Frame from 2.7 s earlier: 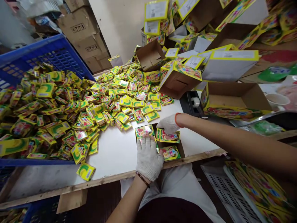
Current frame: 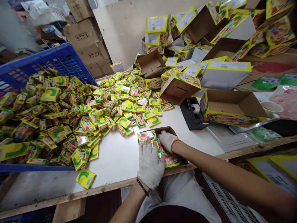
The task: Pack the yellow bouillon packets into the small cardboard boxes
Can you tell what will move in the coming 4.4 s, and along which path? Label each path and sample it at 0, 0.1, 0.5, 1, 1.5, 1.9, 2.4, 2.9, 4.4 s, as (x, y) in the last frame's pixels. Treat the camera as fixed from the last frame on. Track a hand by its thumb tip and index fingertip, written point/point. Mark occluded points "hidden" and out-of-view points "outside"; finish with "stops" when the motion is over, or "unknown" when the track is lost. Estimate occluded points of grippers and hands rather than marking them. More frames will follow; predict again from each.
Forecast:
yellow bouillon packet: (127, 129) (127, 129) (121, 128) (157, 130) (167, 140) (166, 139) (165, 143) (164, 146) hidden
yellow bouillon packet: (124, 122) (124, 122) (127, 124) (131, 127) (131, 125) (129, 128) (137, 133) (148, 140) (160, 139)
left hand: (158, 153)/(154, 141) (152, 147)/(151, 137) (120, 129)/(118, 127) (135, 128)/(139, 131) (137, 132)/(132, 127) (130, 130)/(130, 131) unknown
right hand: (165, 142)/(162, 139) (165, 141)/(162, 139) (168, 139)/(160, 134) (163, 130)/(160, 131) (169, 136)/(165, 134) (163, 138)/(166, 137) (166, 141)/(162, 140) (166, 147)/(162, 143) (160, 134)/(160, 133)

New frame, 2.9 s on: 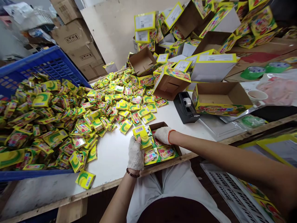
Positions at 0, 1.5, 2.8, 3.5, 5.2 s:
yellow bouillon packet: (142, 136) (155, 135) (158, 141) hidden hidden
left hand: (141, 135)/(140, 134) (151, 141)/(145, 131) (151, 143)/(145, 131) (133, 131)/(131, 124) (109, 168)/(101, 160)
right hand: (161, 142)/(157, 139) (155, 130)/(155, 129) (157, 132)/(155, 130) (157, 139)/(153, 132) (164, 147)/(162, 147)

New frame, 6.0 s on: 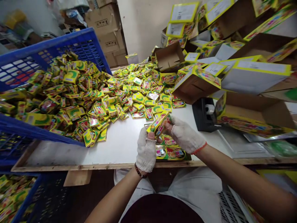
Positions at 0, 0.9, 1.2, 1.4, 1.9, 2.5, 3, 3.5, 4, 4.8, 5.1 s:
yellow bouillon packet: (159, 124) (169, 139) (168, 139) hidden hidden hidden hidden hidden hidden hidden hidden
yellow bouillon packet: (90, 137) (90, 135) (93, 135) (126, 129) (169, 125) (172, 129) (169, 131) (168, 137) (170, 136) hidden hidden
yellow bouillon packet: hidden hidden (105, 141) (120, 147) (120, 147) (120, 147) (120, 147) (120, 147) (120, 147) (119, 146) (124, 141)
left hand: (152, 131)/(154, 129) (97, 137)/(86, 131) (94, 134)/(91, 130) (120, 129)/(116, 126) (161, 131)/(165, 121) (159, 139)/(154, 128) (141, 137)/(139, 130) (139, 141)/(135, 132) (164, 142)/(158, 129) (132, 143)/(124, 134) (124, 145)/(119, 135)
right hand: (162, 121)/(158, 120) (173, 139)/(167, 138) (172, 137)/(167, 135) (168, 137)/(166, 137) (172, 119)/(167, 126) (178, 126)/(175, 125) (170, 128)/(167, 127) (165, 129)/(164, 128) (169, 129)/(165, 127) (169, 134)/(163, 131) (167, 132)/(160, 127)

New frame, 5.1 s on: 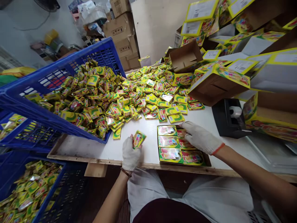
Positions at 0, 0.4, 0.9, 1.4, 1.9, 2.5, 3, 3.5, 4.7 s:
yellow bouillon packet: (138, 140) (180, 131) (186, 126) (190, 137) (198, 152) (191, 153) (190, 154) (199, 153) (199, 153)
yellow bouillon packet: hidden (131, 118) (140, 113) (173, 131) hidden hidden hidden hidden hidden
yellow bouillon packet: (176, 118) (176, 118) (176, 118) (176, 118) (176, 118) (176, 118) (176, 118) (176, 118) (179, 111)
left hand: (138, 144)/(134, 134) (133, 117)/(127, 113) (137, 115)/(139, 111) (177, 140)/(176, 128) (173, 145)/(175, 134) (176, 146)/(175, 135) (172, 131)/(172, 125) (168, 110)/(164, 108) (181, 120)/(179, 114)
right hand: (183, 135)/(175, 129) (180, 129)/(178, 129) (187, 125)/(184, 124) (200, 138)/(191, 130) (202, 150)/(198, 148) (193, 157)/(187, 152) (182, 172)/(181, 146) (194, 146)/(189, 132) (188, 142)/(186, 140)

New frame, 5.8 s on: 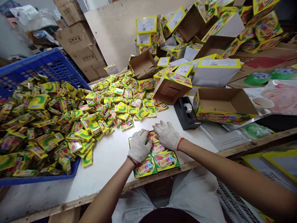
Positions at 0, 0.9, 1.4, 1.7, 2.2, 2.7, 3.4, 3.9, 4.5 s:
yellow bouillon packet: (142, 113) (142, 114) (154, 135) (153, 138) (154, 138) hidden hidden hidden hidden
yellow bouillon packet: (127, 125) (127, 125) (127, 125) (127, 124) (129, 127) (153, 134) (151, 137) (150, 137) (155, 135)
left hand: (150, 140)/(150, 134) (145, 116)/(142, 112) (148, 125)/(147, 134) (128, 126)/(125, 125) (130, 130)/(126, 127) (149, 133)/(151, 131) (142, 136)/(146, 137) (146, 139)/(148, 142) (152, 140)/(148, 131)
right hand: (156, 135)/(152, 127) (154, 150)/(150, 140) (161, 132)/(152, 128) (156, 143)/(153, 143) (156, 143)/(150, 137) (153, 127)/(154, 131) (155, 131)/(151, 132) (154, 133)/(151, 134) (159, 127)/(154, 128)

